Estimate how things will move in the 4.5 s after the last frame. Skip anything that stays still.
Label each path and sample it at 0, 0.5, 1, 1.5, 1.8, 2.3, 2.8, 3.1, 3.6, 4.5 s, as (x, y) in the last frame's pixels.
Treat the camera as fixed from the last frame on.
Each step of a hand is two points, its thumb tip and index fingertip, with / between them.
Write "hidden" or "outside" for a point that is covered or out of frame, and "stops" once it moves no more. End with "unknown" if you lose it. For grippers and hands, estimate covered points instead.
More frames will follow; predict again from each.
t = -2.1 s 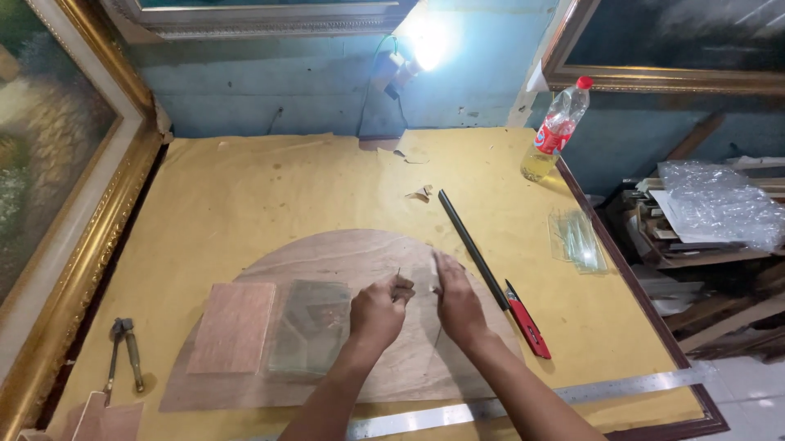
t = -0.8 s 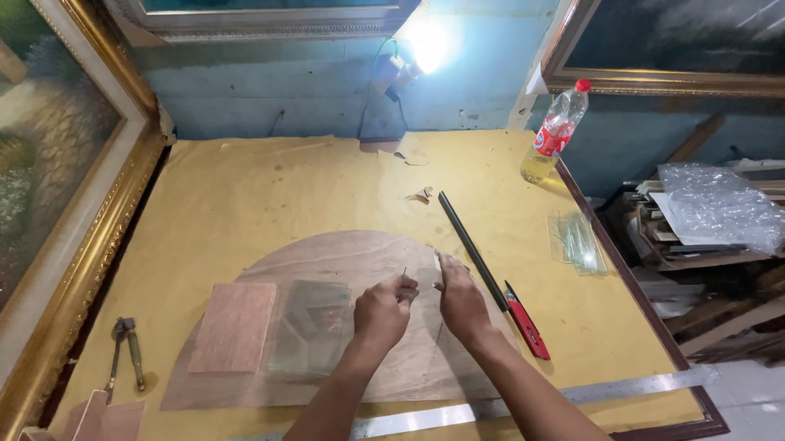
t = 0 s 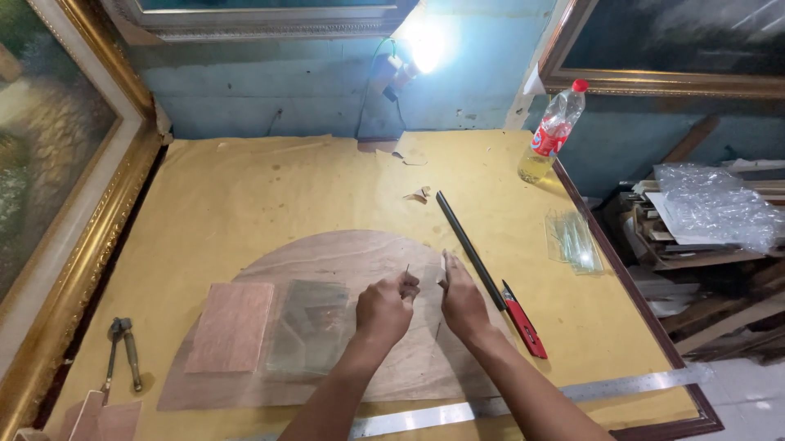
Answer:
clear glass pane: (424, 305) (424, 307) (418, 306) (420, 308) (421, 308) (415, 307) (422, 305) (414, 308) (404, 311) (408, 311)
small sanding block: (446, 268) (436, 268) (421, 270) (420, 269) (425, 266) (414, 271) (435, 268) (418, 270) (407, 276) (410, 275)
left hand: (411, 295)/(417, 287) (414, 294)/(421, 285) (414, 292)/(416, 289) (408, 293)/(414, 291) (410, 296)/(419, 288) (405, 283)/(409, 290) (407, 295)/(417, 288) (403, 292)/(411, 287) (393, 299)/(397, 295) (398, 297)/(405, 294)
right hand: (446, 282)/(447, 252) (438, 284)/(434, 250) (418, 292)/(410, 246) (427, 291)/(408, 251) (432, 286)/(418, 248) (419, 295)/(405, 256) (436, 287)/(431, 253) (412, 292)/(411, 254) (394, 296)/(394, 257) (402, 294)/(399, 257)

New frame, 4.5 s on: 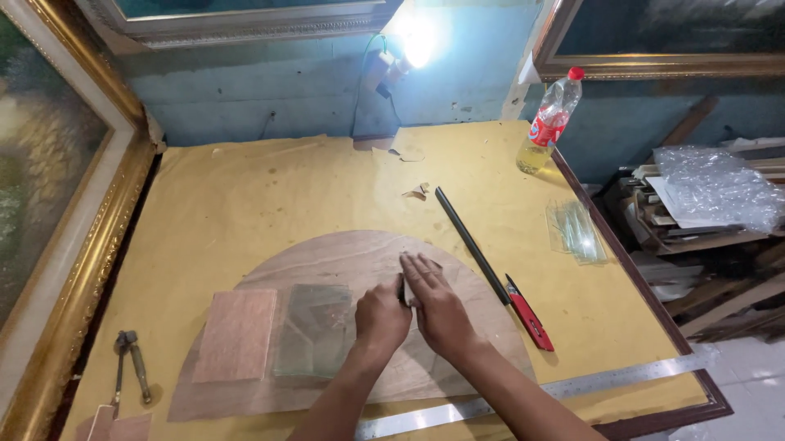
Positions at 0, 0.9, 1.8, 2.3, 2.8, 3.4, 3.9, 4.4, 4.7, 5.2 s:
small sanding block: (412, 276) (420, 271) (405, 279) (429, 268) (442, 264) (410, 273) (412, 273) (426, 268) (408, 275) (420, 273)
right hand: (405, 295)/(400, 258) (417, 288)/(414, 252) (399, 302)/(393, 261) (430, 284)/(427, 250) (444, 277)/(442, 251) (409, 295)/(402, 256) (413, 293)/(403, 256) (427, 282)/(426, 250) (406, 294)/(398, 255) (419, 294)/(412, 256)

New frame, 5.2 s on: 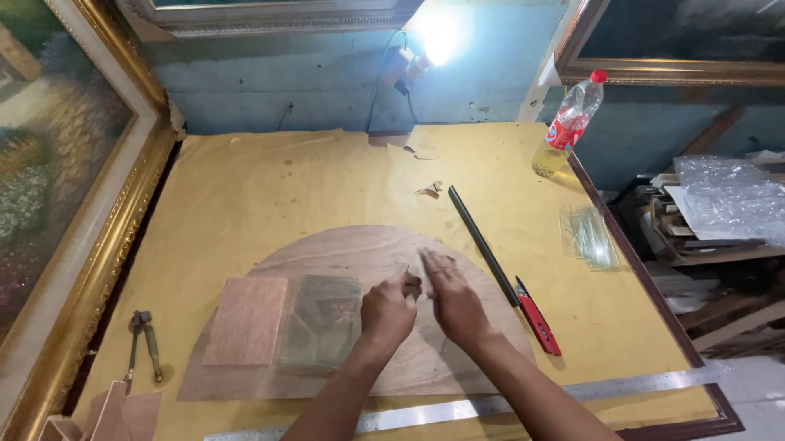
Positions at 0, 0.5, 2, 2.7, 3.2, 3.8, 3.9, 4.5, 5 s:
small sanding block: (429, 269) (453, 267) (428, 273) (416, 277) (430, 267) (443, 264) (447, 264) (427, 272) (441, 271)
right hand: (427, 290)/(423, 251) (457, 280)/(451, 250) (428, 295)/(412, 257) (413, 299)/(404, 261) (426, 282)/(422, 249) (440, 284)/(438, 246) (440, 278)/(442, 245) (430, 298)/(416, 257) (437, 290)/(433, 254)

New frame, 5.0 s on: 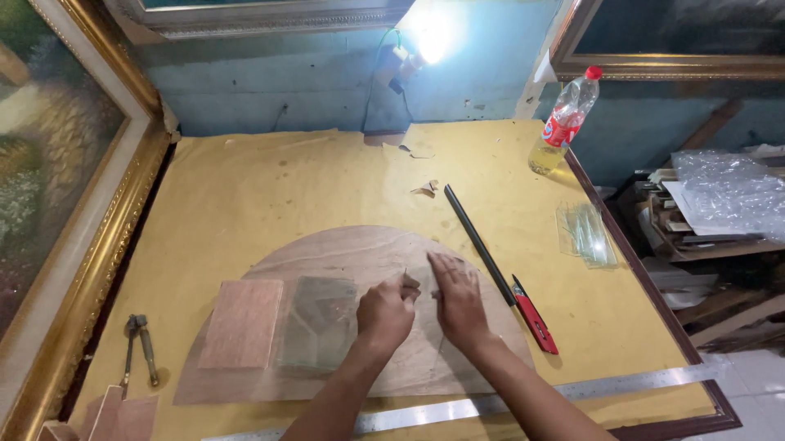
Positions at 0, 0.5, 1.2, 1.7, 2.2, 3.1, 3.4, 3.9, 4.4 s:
clear glass pane: (423, 305) (422, 308) (426, 303) (416, 308) (413, 308) (420, 307) (416, 308) (418, 308) (408, 308)
small sanding block: (437, 271) (417, 277) (441, 266) (415, 275) (409, 277) (443, 265) (424, 272) (433, 270) (401, 281)
left hand: (412, 296)/(418, 288) (423, 307)/(411, 285) (415, 297)/(420, 287) (411, 302)/(411, 296) (400, 304)/(406, 298) (407, 301)/(413, 291) (407, 299)/(413, 291) (409, 298)/(412, 291) (405, 309)/(399, 289)
right hand: (433, 290)/(429, 253) (409, 309)/(405, 259) (439, 277)/(438, 248) (410, 295)/(406, 256) (398, 304)/(396, 260) (437, 281)/(443, 250) (422, 293)/(418, 256) (428, 287)/(427, 254) (398, 304)/(387, 267)

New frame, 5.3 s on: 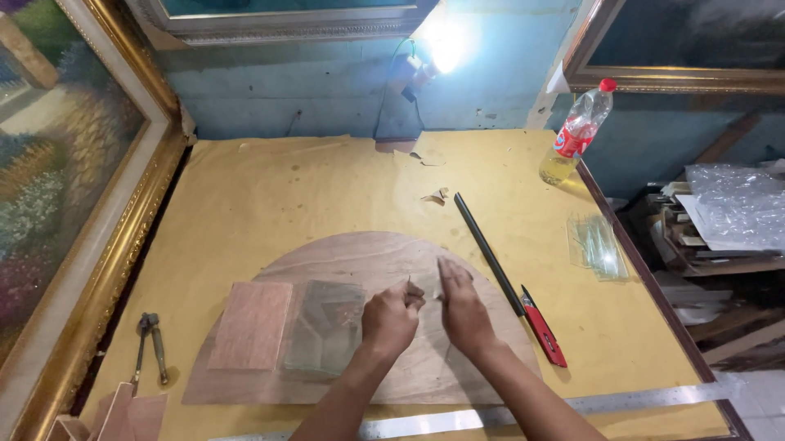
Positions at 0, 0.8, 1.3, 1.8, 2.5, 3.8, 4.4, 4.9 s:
small sanding block: (444, 274) (436, 275) (415, 287) (424, 285) (426, 283) stops
right hand: (443, 294)/(441, 259) (432, 292)/(429, 258) (411, 307)/(399, 272) (418, 300)/(408, 274) (421, 297)/(416, 264) (428, 302)/(421, 268) stops

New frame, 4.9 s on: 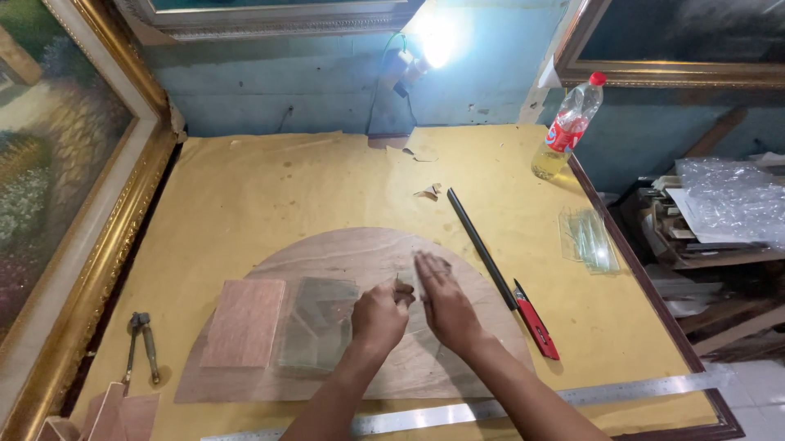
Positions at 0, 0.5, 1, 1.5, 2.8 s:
small sanding block: (422, 273) (443, 266) (413, 280) (435, 268) (445, 264)
left hand: (406, 299)/(413, 293) (410, 300)/(416, 293) (401, 300)/(408, 296) (407, 302)/(413, 294) (417, 295)/(427, 286)
right hand: (424, 294)/(416, 257) (440, 282)/(444, 250) (409, 304)/(401, 263) (433, 287)/(428, 252) (461, 289)/(438, 252)

